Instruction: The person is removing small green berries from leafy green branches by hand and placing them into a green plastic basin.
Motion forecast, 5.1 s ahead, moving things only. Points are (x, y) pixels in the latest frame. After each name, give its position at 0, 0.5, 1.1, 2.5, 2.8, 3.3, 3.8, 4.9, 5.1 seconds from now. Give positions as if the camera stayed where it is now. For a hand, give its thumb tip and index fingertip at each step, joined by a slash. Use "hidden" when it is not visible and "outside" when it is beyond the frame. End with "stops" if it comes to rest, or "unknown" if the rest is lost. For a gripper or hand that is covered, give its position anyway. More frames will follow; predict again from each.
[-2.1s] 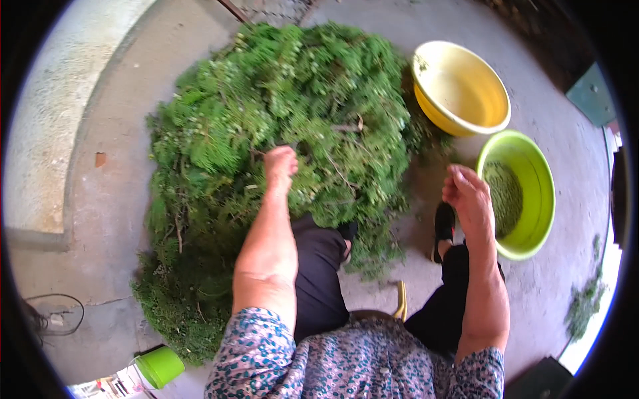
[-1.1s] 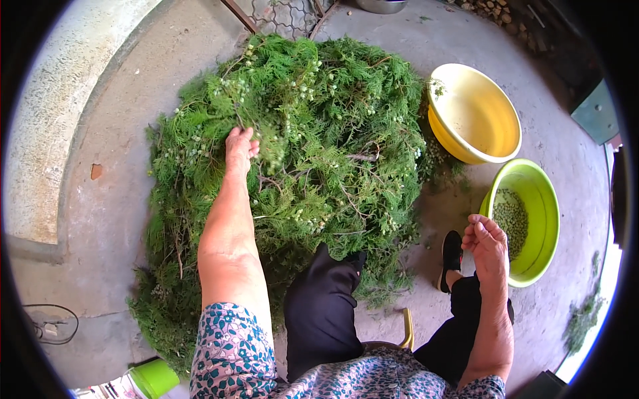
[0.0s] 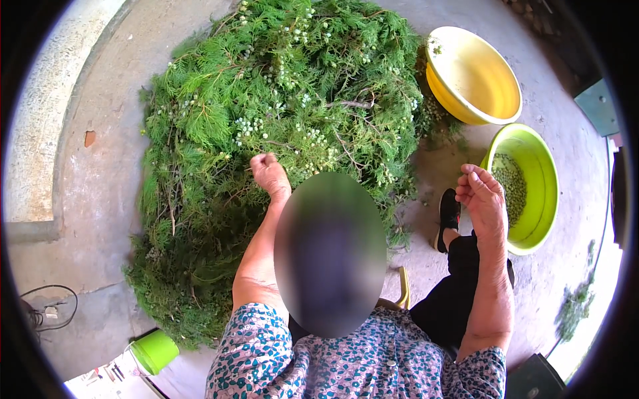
leafy cypress sprig with green berries: (310, 153) (317, 157) (317, 145) (473, 137) (476, 147) (461, 150) (471, 161) (467, 185) (471, 185)
left hand: (272, 154)/(266, 153) (292, 157)/(289, 152) (290, 134)/(294, 128) (457, 159)/(459, 149) (459, 152)/(462, 147) (452, 151)/(456, 140) (460, 170)/(467, 157) (459, 175)/(460, 167) (463, 174)/(465, 164)
right hand: (474, 173)/(466, 168) (469, 173)/(460, 168) (459, 176)/(450, 172) (449, 167)/(446, 160) (454, 162)/(448, 161) (492, 159)/(491, 149) (469, 171)/(482, 146) (494, 160)/(485, 154) (498, 159)/(489, 153)

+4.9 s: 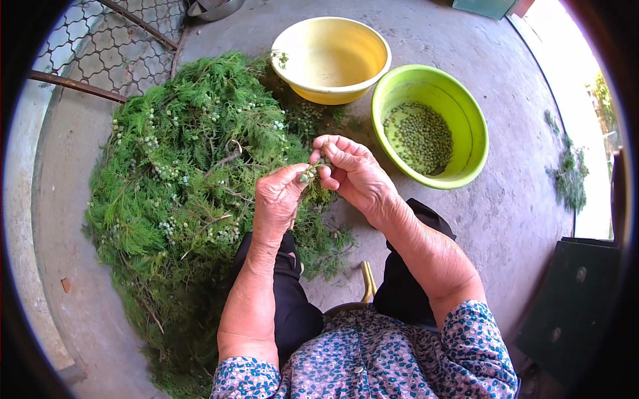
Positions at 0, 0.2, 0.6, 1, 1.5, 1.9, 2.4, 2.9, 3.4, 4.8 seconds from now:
leafy cypress sprig with green berries: (313, 185) (314, 183) (317, 186) (310, 184) (310, 182) (313, 186) (313, 177) (313, 171) (321, 148) hidden
left hand: (309, 177)/(309, 168) (310, 175)/(309, 164) (316, 176)/(315, 168) (304, 171)/(305, 166) (308, 167)/(309, 163) (303, 162)/(307, 168) (276, 152)/(286, 155) (256, 147)/(272, 150) (298, 147)/(300, 132) (366, 218)/(361, 218)
right hand: (330, 142)/(318, 143) (334, 138)/(321, 140) (332, 143)/(329, 141) (316, 169)/(315, 161) (337, 137)/(327, 148) (312, 162)/(311, 162) (428, 112)/(413, 111) (338, 151)/(334, 144) (337, 146)/(336, 146) (244, 247)/(229, 222)

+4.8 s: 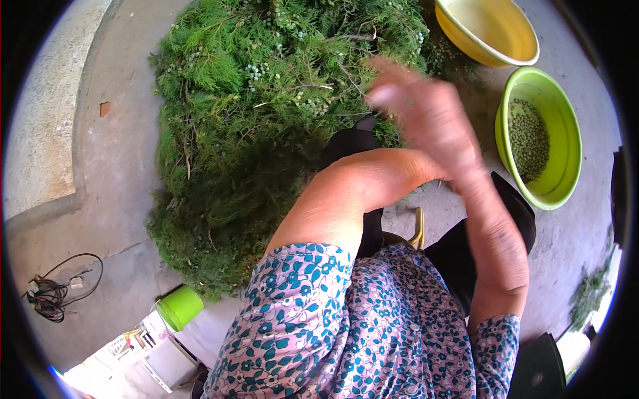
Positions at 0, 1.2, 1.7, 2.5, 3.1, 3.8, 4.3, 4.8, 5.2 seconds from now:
leafy cypress sprig with green berries: hidden (477, 52) (459, 47) (463, 57) (467, 63) (462, 89) (436, 103) (424, 145) (408, 175)
left hand: (458, 168)/(453, 166) (463, 71)/(456, 72) (461, 75)/(460, 76) (458, 70)/(459, 75) (474, 88)/(466, 84) (469, 110)/(454, 105) (428, 127)/(417, 121) (407, 170)/(413, 156) (399, 172)/(396, 162)
right hand: (374, 110)/(366, 79) (461, 92)/(455, 94) (480, 90)/(485, 84) (515, 80)/(509, 77) (505, 82)/(497, 75) (474, 92)/(477, 87) (494, 118)/(483, 113) (433, 183)/(434, 164) (431, 194)/(434, 182)

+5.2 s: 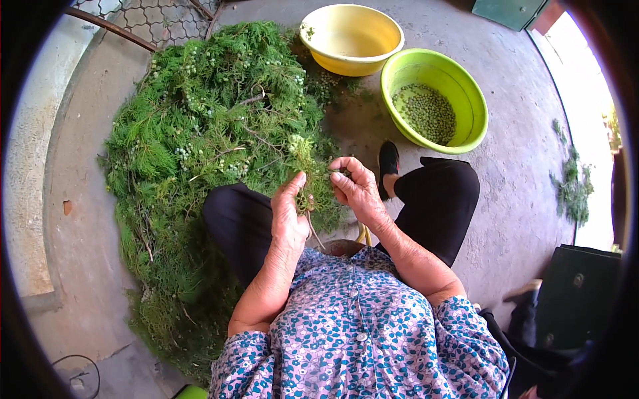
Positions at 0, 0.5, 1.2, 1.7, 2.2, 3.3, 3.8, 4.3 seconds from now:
leafy cypress sprig with green berries: (310, 172) (304, 191) (296, 190) (305, 186) (302, 172) (310, 176) (310, 167) (315, 172)
left hand: (301, 173)/(300, 170) (318, 195)/(320, 194) (310, 193)/(306, 191) (319, 193)/(319, 194) (305, 190)/(290, 178) (321, 195)/(318, 187) (321, 191)/(318, 185) (308, 189)/(302, 181)
right hand: (332, 175)/(331, 167) (327, 196)/(330, 192) (332, 183)/(331, 184) (348, 185)/(347, 182) (431, 114)/(422, 108) (329, 187)/(328, 180) (346, 174)/(344, 169) (364, 164)/(358, 168)

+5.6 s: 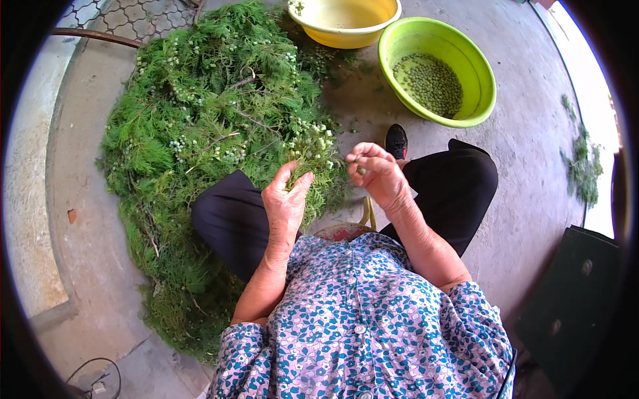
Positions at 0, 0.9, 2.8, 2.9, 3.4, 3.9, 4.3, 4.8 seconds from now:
leafy cypress sprig with green berries: (313, 158) (313, 154) (339, 162) (339, 161) (317, 142) (314, 141) (313, 139) (321, 153)
left hand: (312, 174)/(300, 163) (309, 180)/(307, 168) (325, 194)/(340, 179) (325, 194)/(340, 178) (317, 177)/(306, 164) (314, 165)/(314, 168) (321, 177)/(317, 171) (316, 181)/(314, 177)
right hand: (363, 153)/(360, 151) (356, 150)/(354, 154) (364, 148)/(365, 146) (368, 146)/(368, 145) (477, 78)/(465, 81) (376, 126)/(373, 124) (332, 167)/(333, 151) (371, 133)/(365, 128)

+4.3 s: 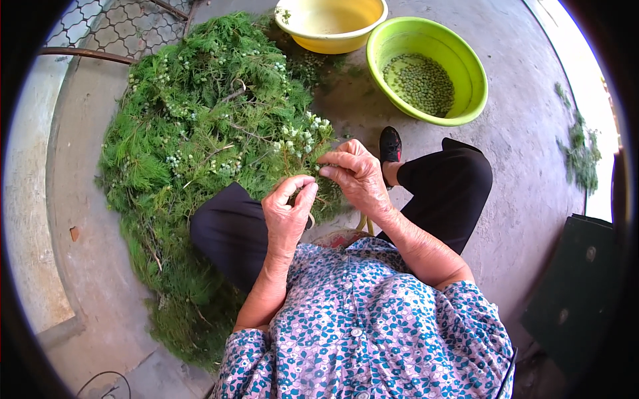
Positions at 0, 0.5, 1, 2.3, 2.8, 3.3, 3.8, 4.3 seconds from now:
leafy cypress sprig with green berries: (303, 150) (311, 162) (313, 173) (304, 152) (299, 148) (303, 151) (308, 157) (310, 159)
left hand: (313, 186)/(309, 181) (308, 191)/(306, 187) (317, 195)/(315, 193) (309, 189)/(277, 153) (306, 186)/(273, 148) (283, 175)/(293, 176) (290, 177)/(282, 159) (295, 178)/(288, 161)
right hand: (323, 176)/(323, 160) (359, 139)/(353, 135) (323, 166)/(318, 166) (426, 85)/(415, 82) (317, 195)/(312, 168) (316, 171)/(313, 156) (323, 170)/(323, 162) (316, 179)/(317, 177)

